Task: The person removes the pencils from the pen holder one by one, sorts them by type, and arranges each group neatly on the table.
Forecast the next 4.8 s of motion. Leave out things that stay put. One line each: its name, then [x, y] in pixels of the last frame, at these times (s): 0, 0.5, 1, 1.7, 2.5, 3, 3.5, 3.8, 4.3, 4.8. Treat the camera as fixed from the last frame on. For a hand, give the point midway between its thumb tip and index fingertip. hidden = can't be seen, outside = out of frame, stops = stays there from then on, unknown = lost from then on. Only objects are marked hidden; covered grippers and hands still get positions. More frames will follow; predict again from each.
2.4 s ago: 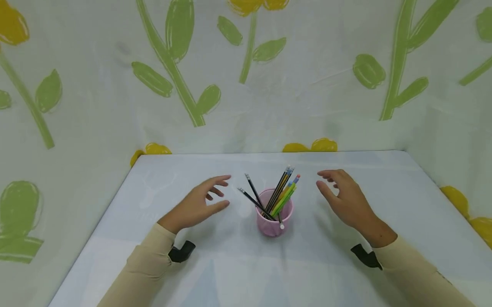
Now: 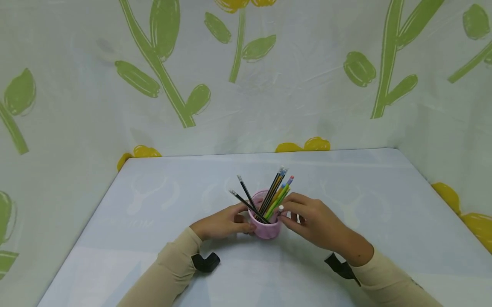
black striped pencil: [277, 214] [293, 201] [328, 187] [314, 183] [311, 204] [312, 210] stops
right hand: [278, 219] [290, 202] [324, 186] [311, 173] [306, 193] [306, 200] [304, 200] [302, 199] [295, 186] [284, 181]

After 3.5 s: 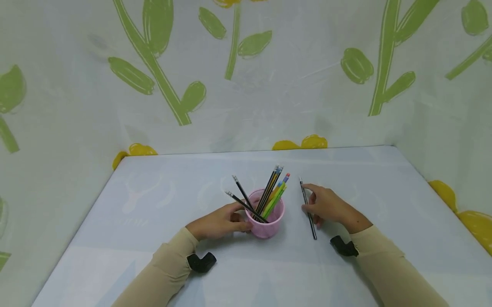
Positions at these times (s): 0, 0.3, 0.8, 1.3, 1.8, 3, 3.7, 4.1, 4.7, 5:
black striped pencil: [266, 190] [266, 190] [266, 190] [266, 190] [267, 190] [278, 179] [312, 152] [330, 156] [316, 176] [311, 181]
right hand: [301, 198] [299, 198] [291, 185] [281, 180] [276, 183] [286, 163] [326, 134] [348, 139] [319, 157] [310, 163]

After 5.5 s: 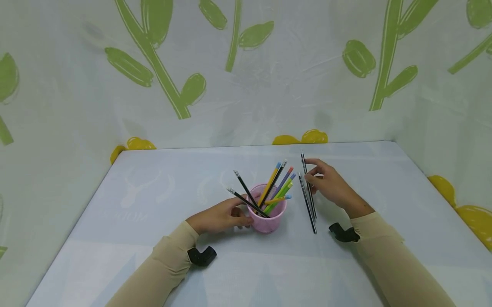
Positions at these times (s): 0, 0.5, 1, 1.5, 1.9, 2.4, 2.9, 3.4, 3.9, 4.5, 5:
black striped pencil: [309, 187] [309, 193] [311, 201] stops
black striped pencil: [274, 183] [274, 183] [274, 183] [274, 183] [274, 183] [274, 183] [274, 183] [274, 183] [271, 184] [275, 182] [280, 174]
right hand: [304, 168] [303, 173] [304, 181] [303, 185] [303, 187] [303, 187] [296, 180] [286, 174] [277, 182] [278, 181] [283, 169]

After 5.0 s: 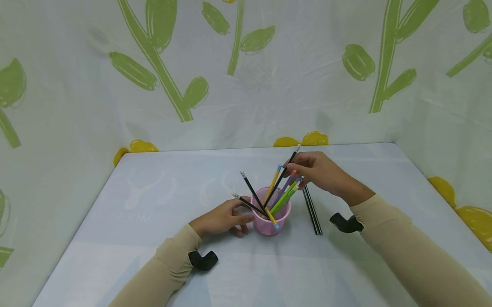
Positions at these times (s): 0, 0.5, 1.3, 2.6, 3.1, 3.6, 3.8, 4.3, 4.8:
black striped pencil: [282, 176] [287, 167] [316, 157] [314, 189] [316, 196] [317, 200] [317, 201] stops
right hand: [285, 170] [291, 155] [321, 140] [307, 174] [310, 182] [311, 187] [310, 187] [308, 190] [306, 190]

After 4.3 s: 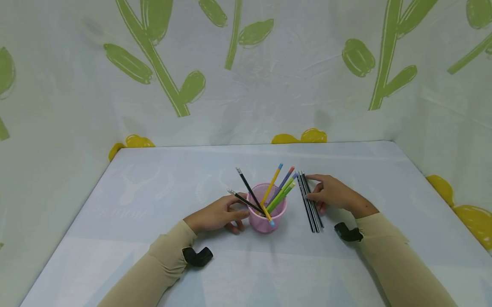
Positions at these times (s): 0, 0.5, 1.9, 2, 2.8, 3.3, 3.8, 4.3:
right hand: [305, 188] [304, 188] [299, 164] [296, 160] [249, 167] [243, 185] [242, 190] [246, 187]

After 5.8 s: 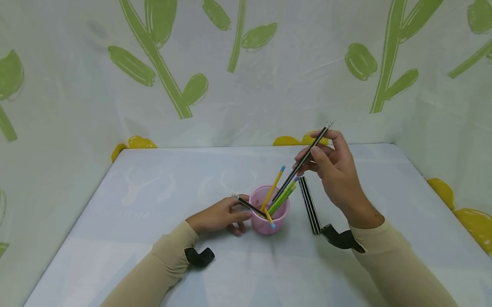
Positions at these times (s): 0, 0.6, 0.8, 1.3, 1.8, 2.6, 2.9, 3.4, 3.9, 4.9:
black striped pencil: [302, 161] [322, 172] [320, 173] [313, 179] [311, 191] [317, 201] [318, 203] [316, 204] stops
right hand: [310, 141] [325, 147] [322, 148] [311, 158] [307, 173] [308, 185] [309, 188] [308, 189] [307, 186] [298, 172]

